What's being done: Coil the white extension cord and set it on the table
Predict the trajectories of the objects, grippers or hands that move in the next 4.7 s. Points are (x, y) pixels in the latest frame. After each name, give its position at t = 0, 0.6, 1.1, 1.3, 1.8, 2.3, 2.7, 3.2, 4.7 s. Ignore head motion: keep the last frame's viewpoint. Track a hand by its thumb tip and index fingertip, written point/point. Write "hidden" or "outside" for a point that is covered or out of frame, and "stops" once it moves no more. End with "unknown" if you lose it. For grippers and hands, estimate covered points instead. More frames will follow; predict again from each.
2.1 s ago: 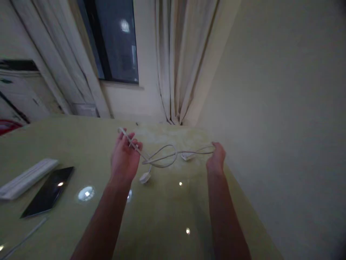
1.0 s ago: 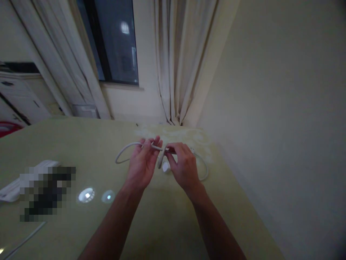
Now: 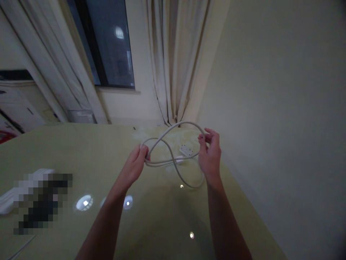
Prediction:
white extension cord: (174, 157) (165, 158) (173, 165) (173, 162) (172, 181) (177, 191) (180, 188) (172, 177) (164, 178)
left hand: (146, 145)/(149, 155) (154, 151)/(156, 152) (155, 149)/(155, 152) (157, 149)/(158, 152) (109, 148)/(120, 154) (92, 226)/(93, 221) (138, 196)/(139, 180) (153, 204)/(160, 191) (159, 185)/(160, 183)
right hand: (204, 138)/(206, 129) (166, 158)/(169, 157) (205, 139)/(206, 130) (171, 153)/(174, 151) (254, 142)/(247, 146) (322, 212)/(323, 216) (261, 175)/(253, 174) (210, 148)/(205, 151) (187, 158)/(188, 159)

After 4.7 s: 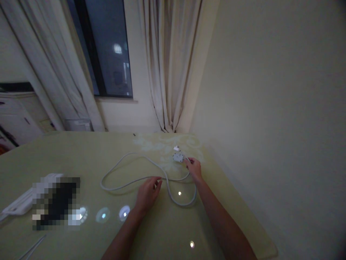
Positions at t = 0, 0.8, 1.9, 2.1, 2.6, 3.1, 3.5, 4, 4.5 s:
white extension cord: (165, 177) (163, 180) (156, 179) (156, 180) (155, 182) (155, 182) (169, 185) (224, 153) (220, 122)
left hand: (162, 182)/(162, 181) (145, 175)/(148, 173) (155, 175)/(157, 172) (154, 175)/(156, 173) (153, 176)/(153, 172) (154, 174)/(151, 168) (186, 212)/(184, 187) (180, 173)/(185, 182) (162, 129)/(161, 129)
right hand: (184, 159)/(185, 160) (189, 167)/(189, 168) (167, 185)/(164, 180) (166, 188)/(163, 181) (165, 189)/(161, 185) (161, 191)/(159, 187) (197, 152)/(192, 162) (304, 118)/(268, 122) (303, 73)/(274, 90)

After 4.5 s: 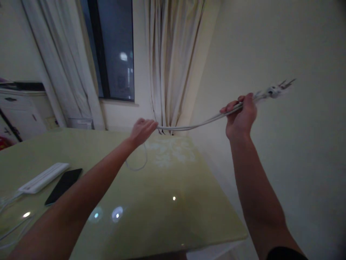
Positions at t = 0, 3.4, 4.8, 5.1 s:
white extension cord: (203, 123) (163, 133) (157, 173) (156, 179)
left hand: (158, 128)/(157, 128) (93, 105)/(98, 107) unknown
right hand: (255, 90)/(239, 100) (233, 99)/(224, 109) (160, 172)/(158, 188) (153, 186)/(152, 191)

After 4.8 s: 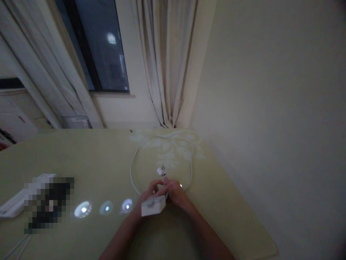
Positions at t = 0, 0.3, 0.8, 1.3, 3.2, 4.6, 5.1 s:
white extension cord: (161, 177) (161, 184) (157, 186) (152, 176) (155, 140) (158, 163) (158, 169)
right hand: (165, 176)/(164, 193) (158, 192)/(157, 196) (159, 193)/(156, 197) (158, 189)/(160, 189) (238, 121)/(236, 121) (170, 173)/(166, 168) (164, 180)/(156, 183)

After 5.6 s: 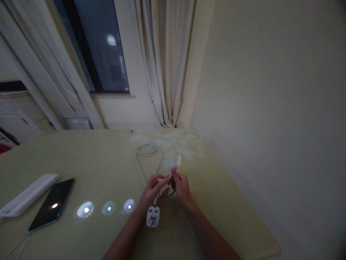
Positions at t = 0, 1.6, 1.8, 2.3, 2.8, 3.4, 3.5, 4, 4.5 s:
white extension cord: (157, 177) (155, 181) (160, 192) (172, 180) (160, 151) (160, 164) (159, 166) (160, 167) (163, 173)
left hand: (163, 186)/(168, 177) (140, 170)/(153, 175) (114, 168)/(111, 186) unknown
right hand: (173, 168)/(169, 182) (164, 190)/(163, 197) (191, 203)/(193, 211) (234, 162)/(234, 171) (177, 154)/(176, 157) (160, 178)/(157, 186) (160, 178)/(157, 186) (160, 179)/(161, 189) (161, 182)/(163, 192)

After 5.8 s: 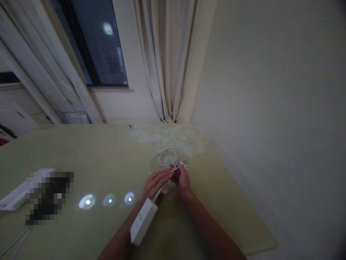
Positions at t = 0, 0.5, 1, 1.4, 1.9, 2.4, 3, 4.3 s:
white extension cord: (163, 177) (168, 162) (169, 161) (170, 162) (173, 161) (166, 164) (150, 173) (171, 164)
left hand: (167, 191)/(172, 175) (155, 164)/(163, 171) (162, 170)/(159, 175) (154, 168)/(157, 163) (162, 181)/(164, 171) (160, 173)/(162, 169) (154, 165)/(148, 165) (162, 173)/(159, 163)
right hand: (177, 162)/(171, 166) (176, 163)/(170, 167) (183, 161)/(176, 163) (183, 160)/(177, 165) (183, 161)/(178, 167) (175, 171)/(166, 173) (155, 193)/(152, 181) (199, 155)/(193, 159)

